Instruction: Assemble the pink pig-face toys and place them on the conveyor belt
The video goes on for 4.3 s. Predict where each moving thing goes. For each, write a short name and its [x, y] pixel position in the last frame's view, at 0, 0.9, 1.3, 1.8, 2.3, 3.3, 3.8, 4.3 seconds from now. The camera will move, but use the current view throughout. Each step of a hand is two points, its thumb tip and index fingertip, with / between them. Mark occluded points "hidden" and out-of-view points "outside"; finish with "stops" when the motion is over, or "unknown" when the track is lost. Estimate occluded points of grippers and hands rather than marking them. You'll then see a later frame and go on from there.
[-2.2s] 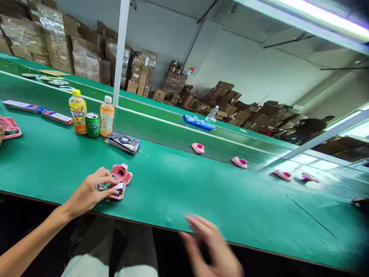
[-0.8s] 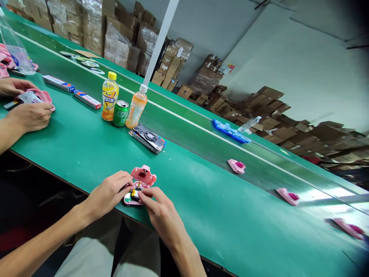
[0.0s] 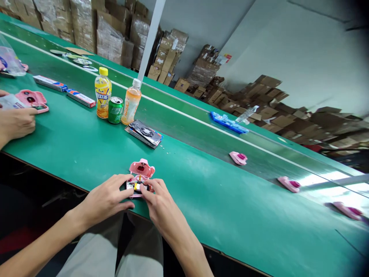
pink pig-face toy camera: [140, 179] [137, 183] [127, 186] [128, 165] [138, 168] [167, 197] [155, 197] [196, 139]
left hand: [132, 197]/[136, 189] [133, 195]/[138, 187] [129, 186]/[131, 174] [115, 144]/[134, 139] [122, 142]/[137, 139] [145, 167]/[142, 155] [137, 164]/[140, 159] [128, 172]/[127, 162]
right hand: [145, 194]/[134, 189] [141, 155]/[148, 163] [130, 158]/[138, 159] [136, 147]/[127, 143] [149, 158]/[152, 165] [156, 181]/[155, 173] [153, 182]/[154, 182] [194, 137]/[197, 142]

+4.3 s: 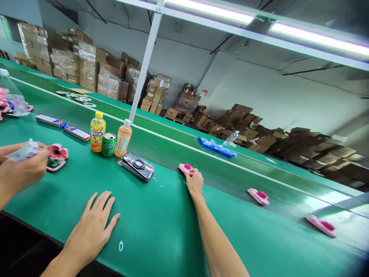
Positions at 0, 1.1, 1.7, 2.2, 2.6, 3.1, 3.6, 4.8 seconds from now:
pink pig-face toy camera: [186, 169] [219, 193] stops
pink pig-face toy camera: [56, 156] [137, 213] [159, 230] [157, 234] [150, 228] [136, 230] [145, 219] [136, 233]
left hand: [118, 213]/[117, 199] [143, 216]/[142, 193] [124, 220]/[125, 216] [134, 212]/[137, 205] [133, 218]/[135, 202] unknown
right hand: [184, 167]/[188, 171] [158, 238]/[164, 213] [126, 218]/[126, 210] [130, 215]/[124, 205] [131, 208]/[127, 207] [126, 212]/[124, 208] [129, 214]/[124, 213] outside

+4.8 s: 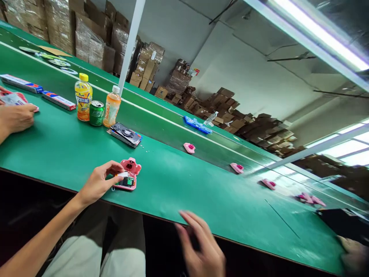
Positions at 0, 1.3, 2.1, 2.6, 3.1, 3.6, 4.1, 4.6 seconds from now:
pink pig-face toy camera: [127, 175] [130, 177] [132, 175] [134, 176] [136, 178] [128, 165] [123, 156] [132, 155]
left hand: [125, 176]/[123, 172] [124, 174]/[125, 177] [123, 177]/[126, 181] [127, 186]/[134, 178] [129, 189]/[135, 184] [115, 163]/[120, 158] [109, 149]/[120, 146] [118, 150]/[123, 148]
right hand: [162, 214]/[160, 200] [130, 187]/[126, 185] [128, 189]/[123, 183] [134, 190]/[129, 186] unknown

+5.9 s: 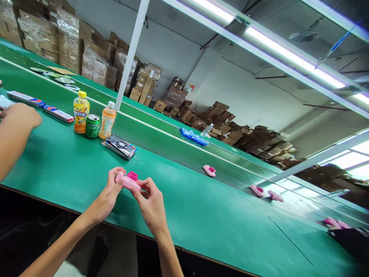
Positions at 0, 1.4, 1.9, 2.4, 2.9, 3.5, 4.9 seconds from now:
pink pig-face toy camera: [129, 182] [170, 153] [174, 154] [175, 156] [178, 154] [138, 200] [177, 156]
left hand: [119, 177]/[120, 170] [111, 185]/[109, 168] [108, 186]/[108, 169] [87, 170]/[88, 162] [81, 162]/[82, 157] [130, 197]/[133, 179] unknown
right hand: [134, 184]/[138, 187] [157, 178]/[163, 171] [175, 155]/[176, 152] [174, 157]/[179, 156] [177, 150]/[180, 154] [142, 206]/[139, 187] [176, 156]/[181, 158]

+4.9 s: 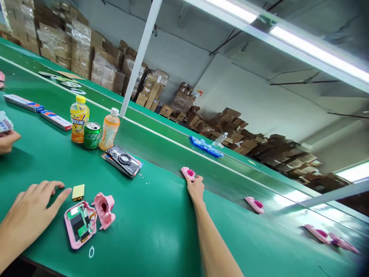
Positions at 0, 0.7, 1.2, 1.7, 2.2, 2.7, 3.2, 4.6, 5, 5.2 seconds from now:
pink pig-face toy camera: [188, 174] [199, 188] stops
pink pig-face toy camera: [89, 219] [89, 219] [91, 227] [97, 225] [101, 210] [85, 209] [98, 211] [111, 222] stops
right hand: [187, 173]/[193, 175] [148, 234]/[149, 217] [77, 209]/[76, 204] [84, 210]/[84, 205] [75, 226]/[64, 222] unknown

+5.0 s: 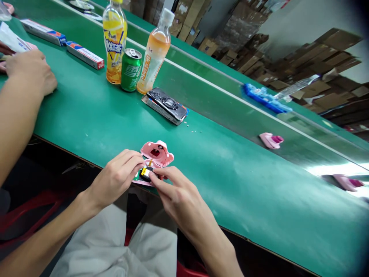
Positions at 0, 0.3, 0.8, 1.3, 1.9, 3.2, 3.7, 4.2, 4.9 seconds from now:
pink pig-face toy camera: [152, 163] [150, 164] [150, 163] [149, 156] [148, 130] [151, 139] [148, 139] [154, 139] [160, 150]
left hand: [141, 164]/[146, 167] [143, 183]/[148, 169] [142, 181]/[148, 171] [144, 180]/[147, 172] [147, 127]/[161, 124] [167, 148]/[161, 140] [154, 138]/[157, 135] [164, 141]/[155, 138] [175, 147]/[167, 144]
right hand: [159, 182]/[143, 177] [160, 189]/[145, 174] [181, 163]/[171, 167] [127, 125]/[145, 129] [178, 140]/[155, 138] [175, 173]/[178, 165] [165, 172]/[170, 154] [177, 166]/[171, 156] [188, 176]/[184, 169]

